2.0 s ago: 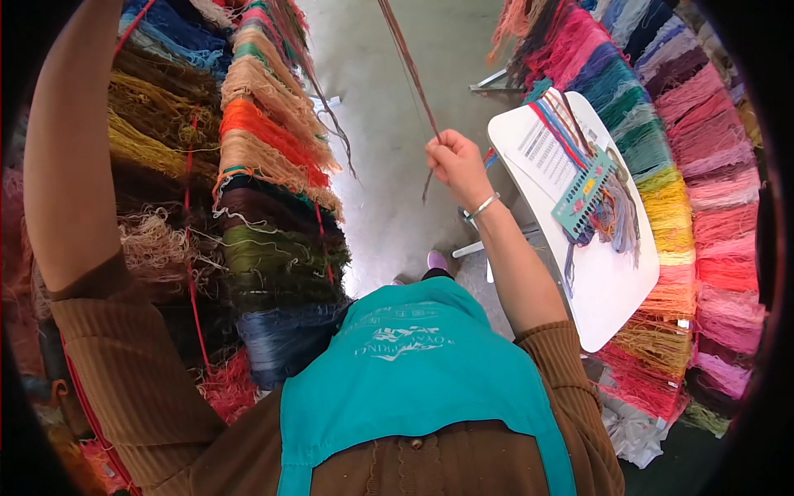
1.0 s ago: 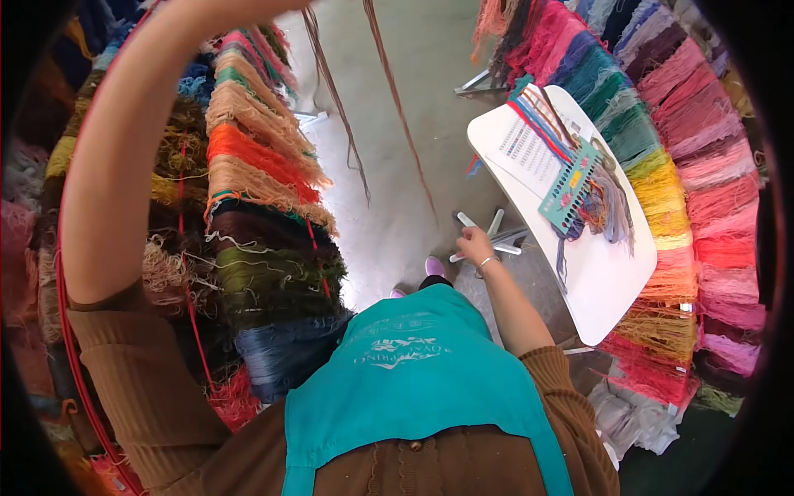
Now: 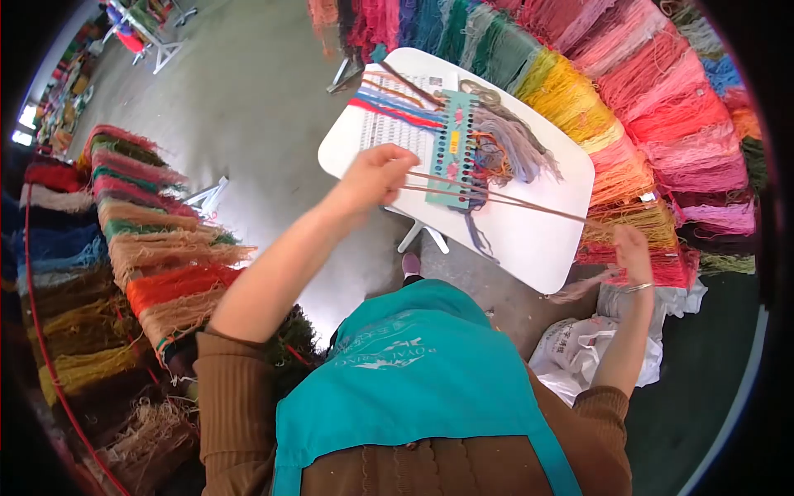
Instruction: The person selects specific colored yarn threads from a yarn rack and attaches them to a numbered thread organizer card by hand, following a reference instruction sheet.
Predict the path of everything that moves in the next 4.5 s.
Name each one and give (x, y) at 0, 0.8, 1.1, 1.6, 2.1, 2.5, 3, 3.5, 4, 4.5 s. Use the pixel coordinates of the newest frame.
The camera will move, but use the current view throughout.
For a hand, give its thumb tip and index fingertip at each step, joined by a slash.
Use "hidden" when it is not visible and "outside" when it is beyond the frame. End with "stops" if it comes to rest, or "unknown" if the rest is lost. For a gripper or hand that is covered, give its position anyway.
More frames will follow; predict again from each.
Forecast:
brown yarn strands: (502, 198) (534, 191) (531, 189) (533, 190) (533, 188) (537, 189) (538, 186) (538, 188) (538, 186) (548, 188)
left hand: (412, 158)/(416, 165) (453, 135)/(443, 113) (444, 134)/(431, 118) (439, 138)/(441, 137) (445, 138)/(449, 140) (418, 131)/(419, 137) (434, 130)/(438, 132) (424, 131)/(423, 134) (444, 134)/(448, 143) (424, 118)/(427, 127)
right hand: (615, 231)/(615, 235) (459, 153)/(456, 126) (459, 133)/(459, 131) (455, 135)/(457, 133) (454, 138)/(456, 135) (445, 138)/(449, 137) (441, 138)/(450, 136) (440, 138)/(450, 135) (439, 134)/(447, 136) (443, 128)/(446, 129)

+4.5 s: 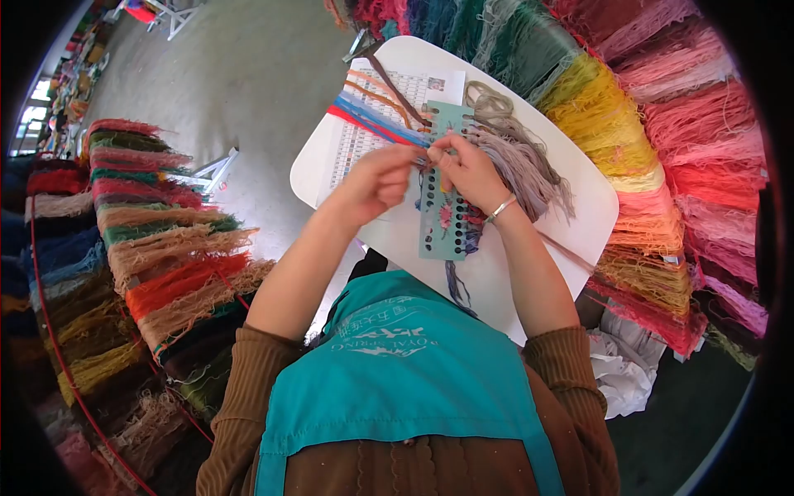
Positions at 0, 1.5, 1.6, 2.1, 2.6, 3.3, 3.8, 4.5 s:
brown yarn strands: (551, 243) (333, 167) (320, 142) (375, 150) (375, 150) (372, 144) (378, 193) (378, 193)
teal thread organizer card: (447, 181) (443, 184) (443, 185) (450, 188) (447, 188) (493, 167) (513, 169) (513, 169)
printed instruction sheets: (378, 136) (378, 136) (378, 136) (378, 136) (378, 136) (364, 189) (368, 196) (304, 179)
left hand: (400, 149)/(404, 162) (284, 157)/(283, 159) (263, 123)/(263, 122) (326, 192)/(334, 175) (341, 218)/(314, 194) (317, 235)/(323, 239) (337, 236)/(340, 241) (251, 243)/(237, 242)
right hand: (428, 159)/(435, 155) (423, 188)/(433, 169) (421, 188)/(432, 169) (434, 197)/(440, 175) (455, 196)/(474, 152) (504, 169)/(526, 136) (408, 243)/(405, 204) (466, 130)/(444, 108)

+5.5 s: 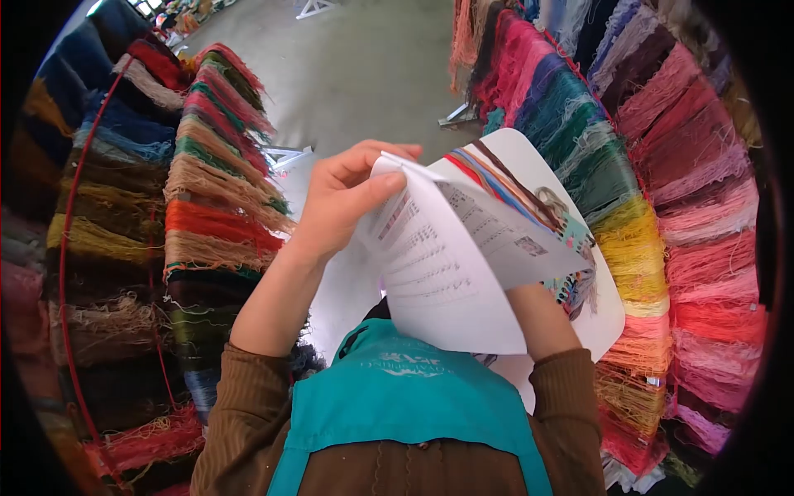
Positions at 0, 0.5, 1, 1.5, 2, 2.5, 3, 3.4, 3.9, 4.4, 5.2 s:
printed instruction sheets: (440, 254) (433, 207) (439, 226) (452, 234) (460, 238) (467, 242) (425, 254) stops
left hand: (398, 178)/(403, 174) (376, 132)/(378, 130) (403, 142)/(401, 150) (410, 146)/(401, 163) (419, 156)/(406, 181) (414, 180)/(405, 179) (176, 297)/(170, 292) (137, 354)/(127, 339) (98, 339)/(91, 335) (54, 320)/(47, 308) (60, 318)/(48, 306)
right hand: (431, 223)/(431, 223) (491, 213)/(468, 199) (480, 241)/(473, 228) (493, 248)/(487, 235) (502, 254)/(494, 241) (523, 247)/(531, 232) (333, 272)/(331, 268) (211, 373)/(209, 370) (183, 322)/(185, 322) (98, 315)/(93, 311) (160, 345)/(151, 338)

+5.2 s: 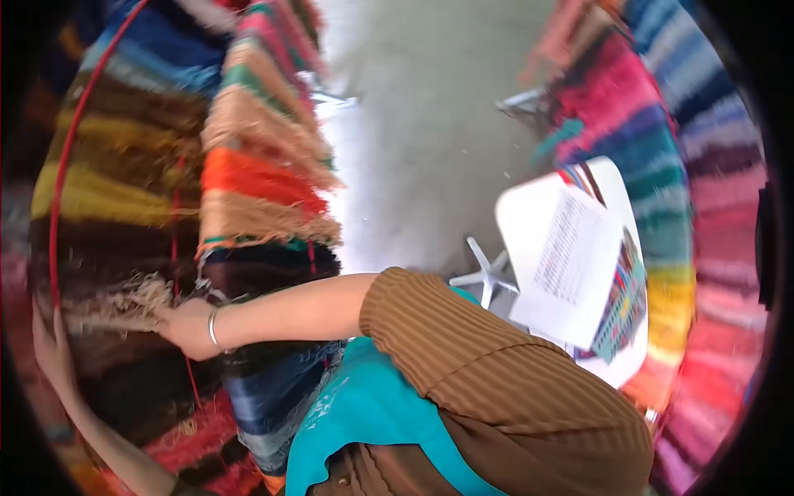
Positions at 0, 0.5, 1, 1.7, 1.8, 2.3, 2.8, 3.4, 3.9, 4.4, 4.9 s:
left hand: (51, 311)/(35, 295) (43, 301)/(33, 287) (41, 314)/(36, 304) (43, 318)/(36, 309) (44, 318)/(36, 309) (43, 318)/(36, 309) (41, 322)/(40, 322) (43, 320)/(42, 322) (44, 319)/(43, 324) (42, 319)/(39, 319) (43, 320)/(43, 326)
right hand: (192, 345)/(178, 334) (237, 338)/(232, 327) (174, 338)/(171, 333) (149, 346)/(143, 332) (167, 344)/(164, 336) (140, 306)/(140, 305) (193, 285)/(190, 278) (177, 280)/(180, 277) (146, 280)/(146, 281) (210, 257)/(217, 264) (217, 289)/(214, 285)

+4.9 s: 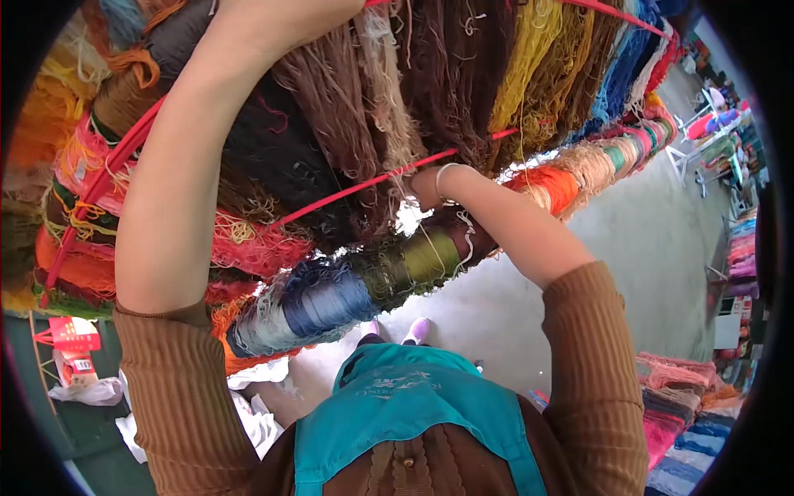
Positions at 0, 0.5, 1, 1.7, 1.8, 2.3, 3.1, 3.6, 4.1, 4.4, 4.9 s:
beige yarn strands: hidden (494, 208) (528, 250) (564, 274) (563, 275) (566, 306) (580, 329) (590, 356) (601, 390) (609, 391) (617, 435)
left hand: outside (488, 116)/(520, 105) (414, 128)/(409, 124) (412, 124)/(404, 119) (409, 125)/(403, 119) (399, 121)/(396, 117) (397, 131)/(399, 124) (411, 150)/(427, 140) (531, 325)/(527, 310) (540, 327)/(531, 318) (540, 369)/(527, 374)
right hand: (420, 202)/(416, 191) (531, 247)/(523, 226) (579, 318)/(576, 314) (628, 340)/(625, 343) (632, 345)/(629, 349) (658, 405)/(654, 413) unknown

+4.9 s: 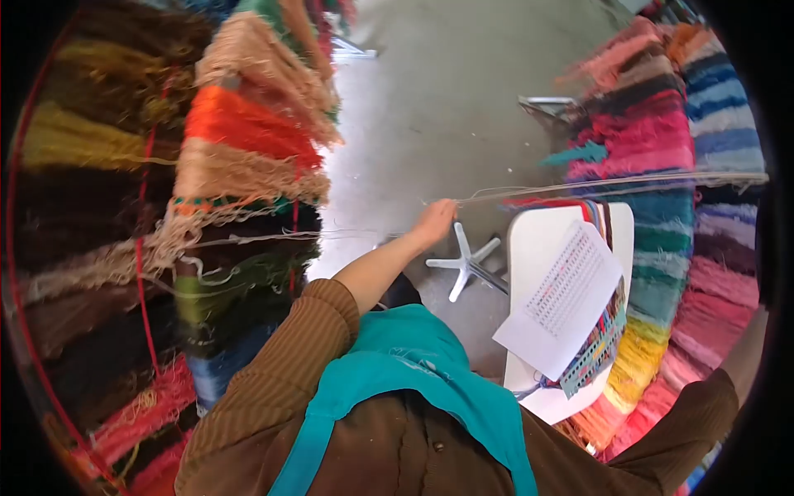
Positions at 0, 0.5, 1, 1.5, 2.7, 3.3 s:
beige yarn strands: (608, 185) (628, 172) (677, 183) (731, 280) (606, 282) (696, 186)
left hand: (454, 202)/(452, 217) (421, 155)/(418, 160) (453, 58)/(448, 65) (531, 47)/(524, 51) (682, 136)/(665, 132) (693, 108)/(676, 102)

